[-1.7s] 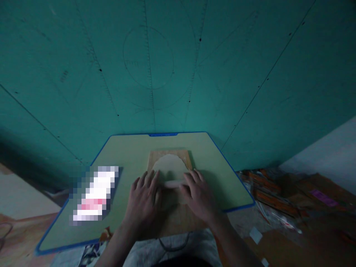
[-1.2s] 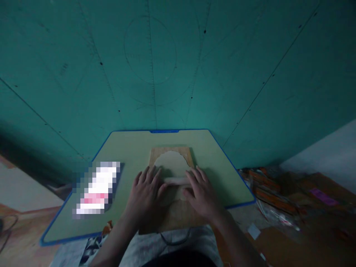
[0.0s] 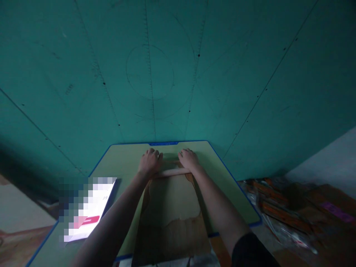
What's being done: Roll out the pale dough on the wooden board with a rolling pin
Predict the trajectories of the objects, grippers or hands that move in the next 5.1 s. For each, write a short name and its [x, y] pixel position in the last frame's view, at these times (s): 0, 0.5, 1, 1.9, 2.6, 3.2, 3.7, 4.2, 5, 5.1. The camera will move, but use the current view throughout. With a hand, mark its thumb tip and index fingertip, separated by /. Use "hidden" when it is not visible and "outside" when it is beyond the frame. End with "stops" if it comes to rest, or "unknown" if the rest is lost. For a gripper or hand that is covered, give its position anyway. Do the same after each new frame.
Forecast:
wooden rolling pin: [170, 173] [172, 189] [171, 201] [172, 178] [171, 176] [172, 196] [172, 199] stops
left hand: [161, 153]/[158, 156] [163, 184]/[162, 180] [162, 213]/[160, 194] [165, 166]/[161, 165] [163, 165]/[161, 166] [165, 205]/[161, 194] [168, 220]/[163, 194] [170, 225]/[163, 193] [170, 234]/[163, 195] [170, 233]/[162, 195]
right hand: [178, 153]/[180, 155] [182, 180]/[182, 178] [184, 209]/[183, 191] [175, 167]/[179, 160] [179, 164]/[181, 161] [185, 197]/[184, 186] [180, 218]/[185, 188] [180, 225]/[184, 187] [187, 246]/[184, 191] [186, 237]/[186, 190]

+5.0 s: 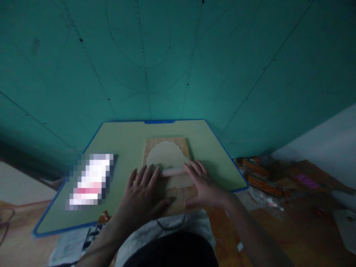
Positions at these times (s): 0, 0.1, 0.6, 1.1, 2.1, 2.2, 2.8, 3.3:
wooden rolling pin: [170, 172] [170, 171] [171, 171] [171, 170] [166, 149] [166, 149] [167, 163] [167, 168]
left hand: [169, 199]/[160, 168] [169, 198]/[160, 168] [169, 196]/[160, 167] [169, 194]/[160, 166] [158, 136]/[155, 137] [155, 135]/[155, 136] [163, 165]/[158, 159] [153, 181]/[158, 163]
right hand: [183, 207]/[180, 165] [183, 200]/[183, 164] [234, 158]/[232, 170] [231, 160]/[224, 157] [171, 135]/[173, 133] [171, 135]/[174, 133] [173, 164]/[175, 154] [174, 177]/[175, 160]

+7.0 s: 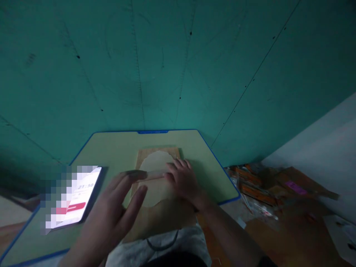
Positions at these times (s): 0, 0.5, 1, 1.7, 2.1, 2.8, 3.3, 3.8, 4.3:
wooden rolling pin: [160, 175] [162, 175] [159, 164] [158, 162] [161, 174] [157, 174] [166, 175] [158, 175] [157, 175]
left hand: [143, 190]/[141, 178] [138, 183]/[137, 166] [138, 193]/[138, 178] [136, 192]/[129, 174] [138, 192]/[136, 180] [135, 192]/[135, 181] [143, 193]/[140, 182] unknown
right hand: [165, 174]/[166, 166] [151, 182]/[155, 164] [150, 160]/[153, 150] [149, 160]/[154, 149] [146, 190]/[150, 169] [148, 186]/[149, 170] [154, 189]/[152, 171] [151, 188]/[151, 172] [152, 183]/[149, 171]

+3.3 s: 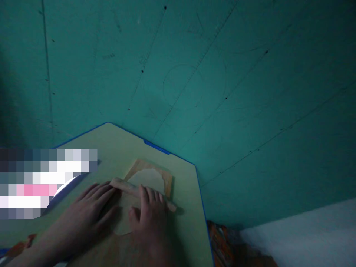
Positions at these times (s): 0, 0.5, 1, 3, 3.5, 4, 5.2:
wooden rolling pin: [144, 194] [136, 191] [136, 190] [146, 188] stops
right hand: [130, 208]/[139, 186] [129, 206]/[137, 186] [133, 201]/[137, 185] unknown

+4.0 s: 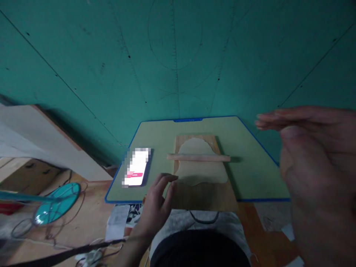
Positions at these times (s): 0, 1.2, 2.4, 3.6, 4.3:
wooden rolling pin: [199, 157] [198, 158] [200, 168] [203, 168] [197, 160]
left hand: [173, 183]/[177, 181] [175, 179]/[177, 170] [175, 175]/[171, 165] [181, 177]/[169, 159] [183, 180]/[178, 167]
right hand: [281, 128]/[269, 119] [184, 167]/[184, 151] [198, 183]/[189, 168] [192, 169]/[189, 170] [180, 157]/[181, 153]

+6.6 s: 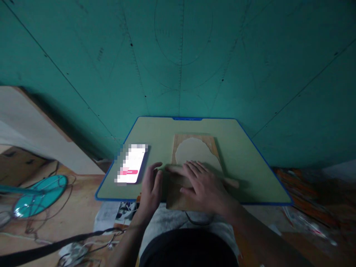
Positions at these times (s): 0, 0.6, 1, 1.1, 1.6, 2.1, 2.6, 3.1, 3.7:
wooden rolling pin: [199, 175] [200, 175] [197, 178] [198, 171] [195, 161] [192, 164] [185, 164] [184, 166] [185, 152]
left hand: [160, 170]/[161, 165] [162, 171]/[164, 167] [162, 172]/[165, 168] [162, 172]/[164, 168] [176, 184]/[181, 180] [198, 200]/[207, 199] [207, 211]/[206, 187] [206, 214]/[205, 184] [208, 208]/[202, 178]
right hand: [179, 189]/[181, 165] [178, 189]/[180, 169] [180, 192]/[181, 169] [181, 177]/[182, 159] [180, 159]/[181, 150] [177, 168]/[169, 158] [169, 170]/[161, 156] [167, 177]/[161, 159] [177, 156]/[174, 146]

